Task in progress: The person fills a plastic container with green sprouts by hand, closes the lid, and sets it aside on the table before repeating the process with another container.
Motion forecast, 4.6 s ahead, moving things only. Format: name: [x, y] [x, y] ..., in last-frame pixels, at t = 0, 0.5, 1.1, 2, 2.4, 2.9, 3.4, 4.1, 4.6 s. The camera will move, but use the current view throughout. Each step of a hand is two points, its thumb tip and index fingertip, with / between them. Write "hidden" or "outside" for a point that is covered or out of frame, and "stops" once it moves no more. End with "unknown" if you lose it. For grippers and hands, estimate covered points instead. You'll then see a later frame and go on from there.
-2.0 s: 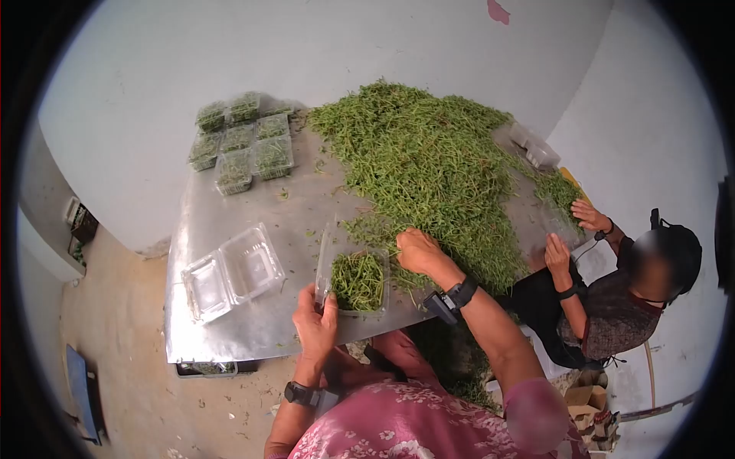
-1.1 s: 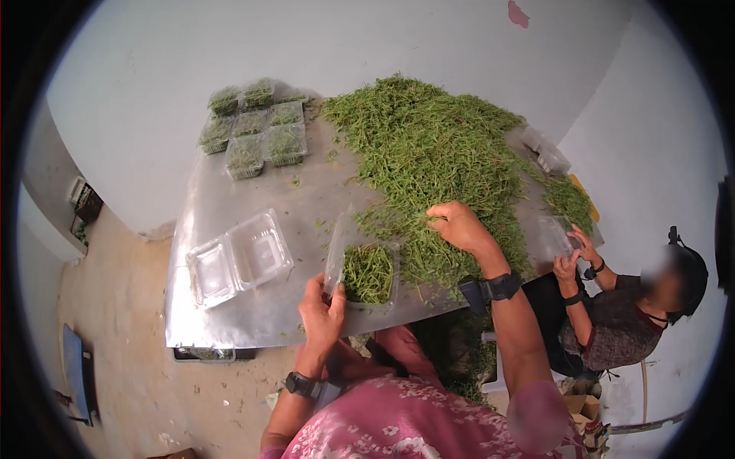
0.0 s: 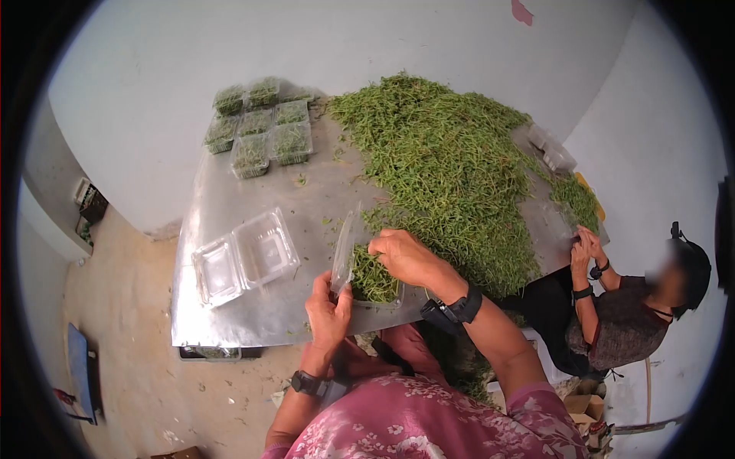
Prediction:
right hand: [383, 259]/[374, 253] [383, 250]/[372, 244] [405, 250]/[404, 235] [398, 262]/[394, 252] [398, 258]/[394, 249] [397, 268]/[394, 266] [385, 284]/[382, 280] [382, 272]/[376, 267] [444, 228]/[447, 226]

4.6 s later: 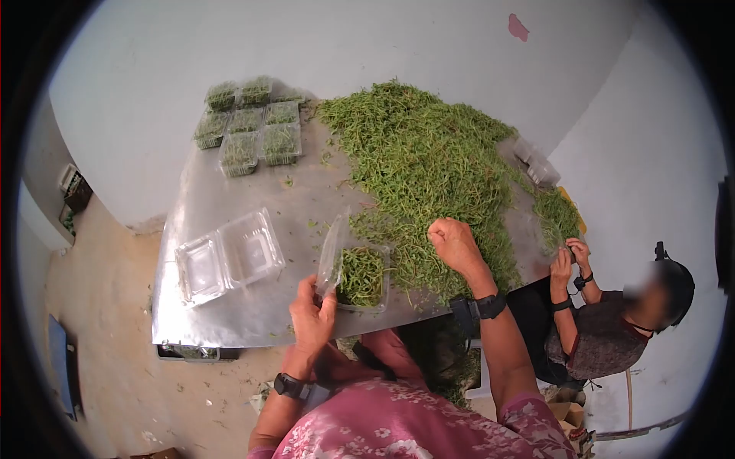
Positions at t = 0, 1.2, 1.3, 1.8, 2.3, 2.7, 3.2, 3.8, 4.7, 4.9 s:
handful of green sprouts: hidden hidden hidden hidden [409, 223] [416, 213] [376, 255] [366, 265] hidden hidden
right hand: [429, 236]/[432, 234] [416, 234]/[423, 233] [424, 224]/[431, 224] [420, 237]/[425, 237] [414, 229]/[410, 222] [415, 220]/[418, 218] [381, 256]/[383, 247] [377, 263]/[377, 262] [460, 227]/[459, 223] [471, 225]/[470, 221]

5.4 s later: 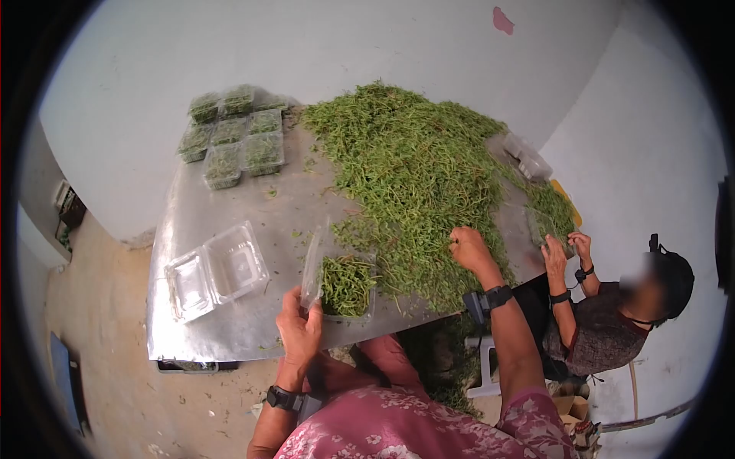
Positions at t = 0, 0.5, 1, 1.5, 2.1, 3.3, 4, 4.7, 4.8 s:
clear plastic clamshell container with sprouts: [342, 282] [342, 283] [343, 285] [341, 285] [335, 286] [328, 288] [330, 287] [342, 288] [341, 288]
handful of green sprouts: [451, 241] [443, 236] [405, 230] [357, 269] [334, 281] hidden hidden hidden hidden
left hand: [315, 300]/[306, 291] [315, 300]/[305, 292] [316, 301]/[305, 290] [316, 304]/[304, 288] [314, 300]/[304, 290] [314, 317]/[306, 291] [323, 308]/[303, 285] [318, 304]/[301, 281] [318, 303]/[300, 280]
right hand: [448, 246]/[454, 239] [442, 241]/[444, 233] [410, 235]/[413, 228] [365, 276]/[360, 262] [347, 289]/[337, 279] [336, 292]/[326, 288] [337, 293]/[328, 287] [386, 270]/[385, 260] [388, 277]/[387, 270]

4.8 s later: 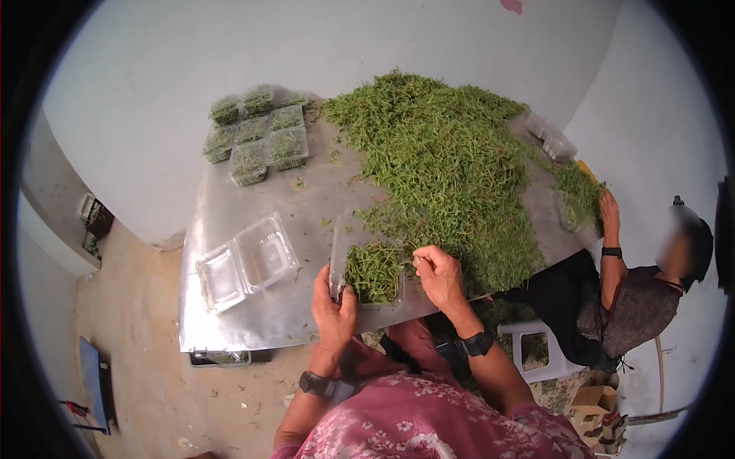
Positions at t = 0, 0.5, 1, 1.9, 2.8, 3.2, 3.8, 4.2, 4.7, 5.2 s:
clear plastic clamshell container with sprouts: [370, 272] [368, 272] [367, 272] [370, 273] [365, 273] [359, 268] [355, 275] [340, 286] [343, 275] [353, 268]
left hand: [347, 287]/[328, 266] [346, 288]/[329, 265] [346, 288]/[330, 266] [345, 288]/[330, 266] [356, 290]/[329, 271] [355, 291]/[329, 270] [353, 294]/[321, 270] [353, 302]/[319, 279] [358, 306]/[348, 288] [362, 305]/[352, 297]
right hand: [416, 260]/[415, 252] [394, 269]/[392, 255] [395, 267]/[386, 262] [390, 256]/[391, 250] [373, 277]/[372, 274] [364, 283]/[361, 278] [374, 277]/[369, 272] [362, 286]/[359, 282] [365, 289]/[361, 288] [367, 289]/[366, 286]

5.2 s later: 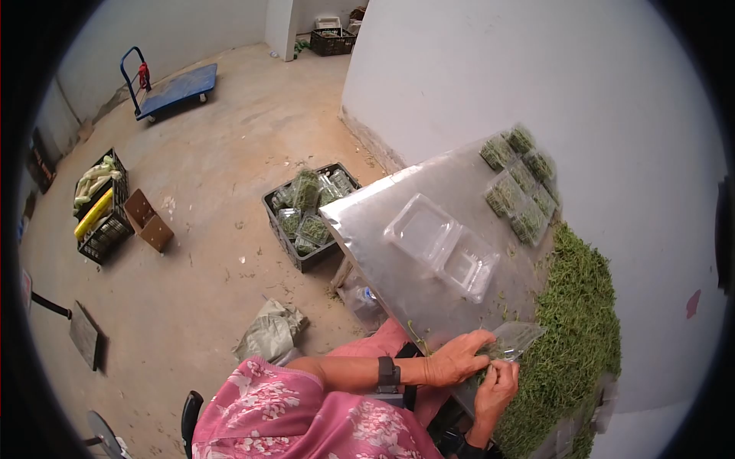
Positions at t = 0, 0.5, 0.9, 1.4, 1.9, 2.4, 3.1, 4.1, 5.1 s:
clear plastic clamshell container with sprouts: [505, 350] [503, 358] [501, 349] [502, 349] [505, 368] [499, 368] [504, 366] [505, 370] [491, 372]
left hand: [476, 371]/[481, 361] [477, 368]/[495, 357] [477, 368]/[498, 341] [474, 368]/[504, 354] [483, 388]/[498, 362] [484, 380]/[497, 365] [486, 376]/[495, 355] [478, 387]/[485, 378] [496, 350]/[501, 333]
right hand: [493, 368]/[494, 366] [519, 364]/[522, 358] [490, 369]/[492, 356] [500, 367]/[503, 361] [514, 388]/[526, 382] [501, 393]/[508, 388] [514, 371]/[520, 367] [513, 387]/[509, 381] [499, 389]/[514, 375]

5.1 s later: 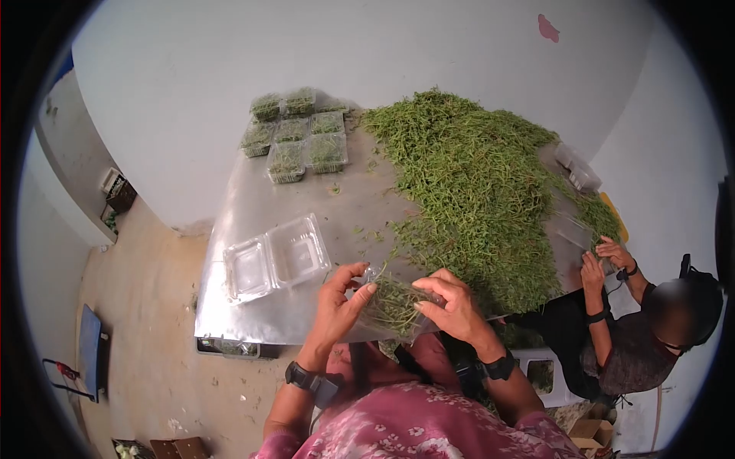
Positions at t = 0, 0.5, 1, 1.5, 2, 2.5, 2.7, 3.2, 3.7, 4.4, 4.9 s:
clear plastic clamshell container with sprouts: [394, 304] [388, 308] [390, 326] [393, 335] [391, 341] [398, 351] [397, 351] [396, 354] [397, 356] [394, 357] [401, 358]
left hand: [374, 287]/[366, 269] [362, 283]/[365, 281] [363, 299]/[366, 297] [367, 309]/[370, 307] [370, 314]/[371, 312] [378, 322]/[380, 322] [379, 323]/[381, 322] [380, 327]/[382, 326] [383, 330]/[384, 327] [380, 330]/[382, 330] [382, 329]/[381, 333]
right hand: [419, 306]/[416, 285] [415, 311]/[411, 287] [397, 289]/[380, 272] [396, 301]/[391, 295] [405, 327]/[403, 318] [407, 349]/[406, 335] [410, 347]/[410, 331] [406, 354]/[401, 336] [409, 351]/[406, 337] [405, 354]/[400, 338] [396, 351]/[403, 340]

